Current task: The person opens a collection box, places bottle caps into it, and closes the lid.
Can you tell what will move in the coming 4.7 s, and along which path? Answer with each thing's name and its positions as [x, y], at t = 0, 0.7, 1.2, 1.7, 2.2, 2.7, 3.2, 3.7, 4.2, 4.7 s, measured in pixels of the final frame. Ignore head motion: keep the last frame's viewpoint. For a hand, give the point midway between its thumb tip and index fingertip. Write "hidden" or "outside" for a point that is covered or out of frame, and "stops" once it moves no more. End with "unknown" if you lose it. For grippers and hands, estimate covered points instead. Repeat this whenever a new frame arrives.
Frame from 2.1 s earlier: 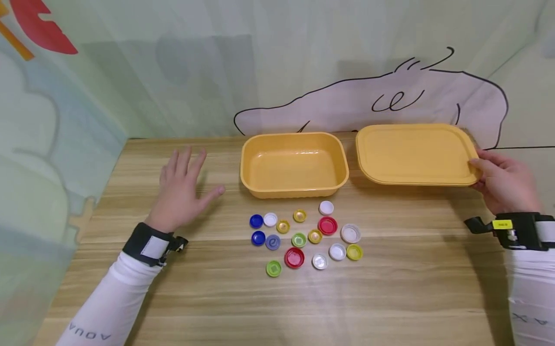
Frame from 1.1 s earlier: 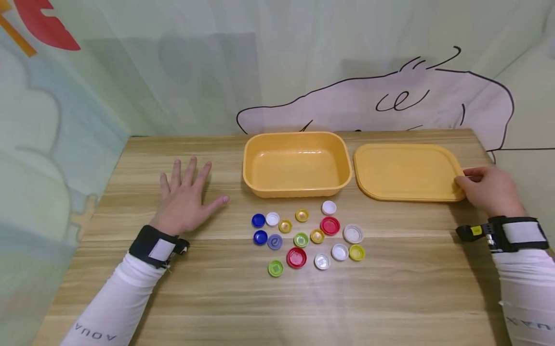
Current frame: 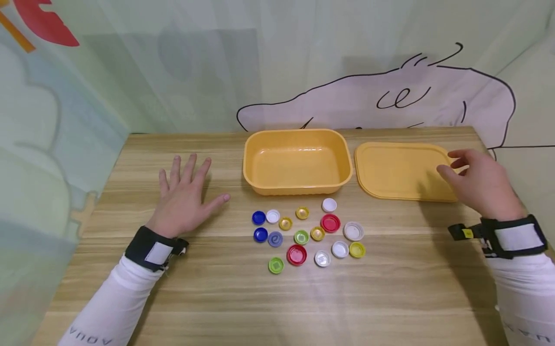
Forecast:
red bottle cap: [297, 256] [297, 256] [297, 256] [297, 255] [297, 244] [294, 192] [290, 159] [293, 160] [291, 166] [291, 166]
left hand: [225, 177] [277, 220] [297, 254] [296, 259] [298, 247] [297, 197] [295, 163] [295, 161] [293, 158] [289, 176]
right hand: [447, 162] [342, 217] [314, 258] [309, 258] [308, 248] [306, 199] [300, 166] [302, 164] [304, 165] [300, 181]

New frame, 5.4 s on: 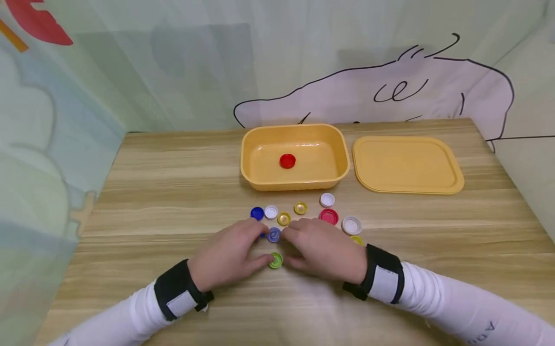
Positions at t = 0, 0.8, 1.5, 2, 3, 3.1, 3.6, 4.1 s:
green bottle cap: [275, 259] [278, 258] [279, 234] [278, 181] [270, 159] [269, 161] stops

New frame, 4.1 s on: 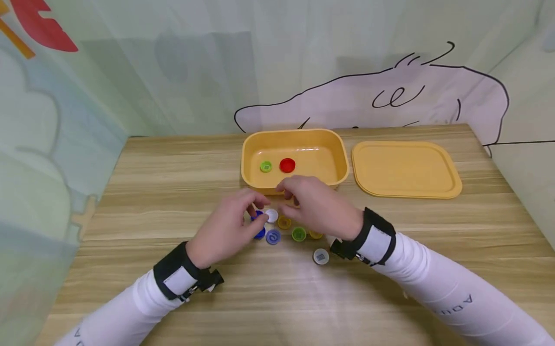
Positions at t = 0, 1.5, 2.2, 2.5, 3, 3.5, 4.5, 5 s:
pale blue bottle cap: [272, 236] [274, 235] [275, 206] [276, 182] [276, 167] [276, 171] [274, 178] [274, 178]
left hand: [276, 212] [279, 237] [281, 206] [281, 184] [280, 167] [282, 166] [262, 205] [262, 231]
right hand: [283, 201] [283, 237] [281, 208] [283, 186] [284, 168] [282, 170] [274, 214] [270, 234]

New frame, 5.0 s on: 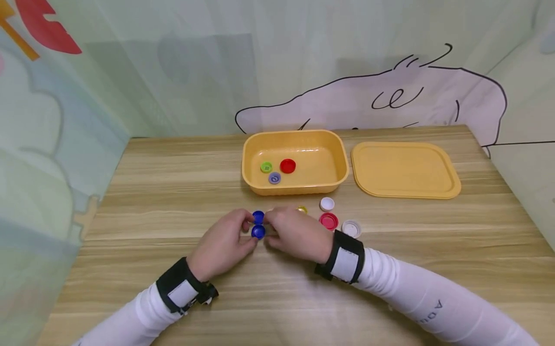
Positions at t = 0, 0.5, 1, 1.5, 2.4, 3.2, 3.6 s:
dark blue bottle cap: [258, 232] [259, 234] [259, 230] [271, 204] [310, 156] stops
left hand: [262, 230] [261, 236] [263, 232] [277, 206] [312, 156] [312, 151] [314, 160]
right hand: [270, 234] [267, 236] [267, 233] [277, 208] [316, 159] [317, 155] [323, 165]

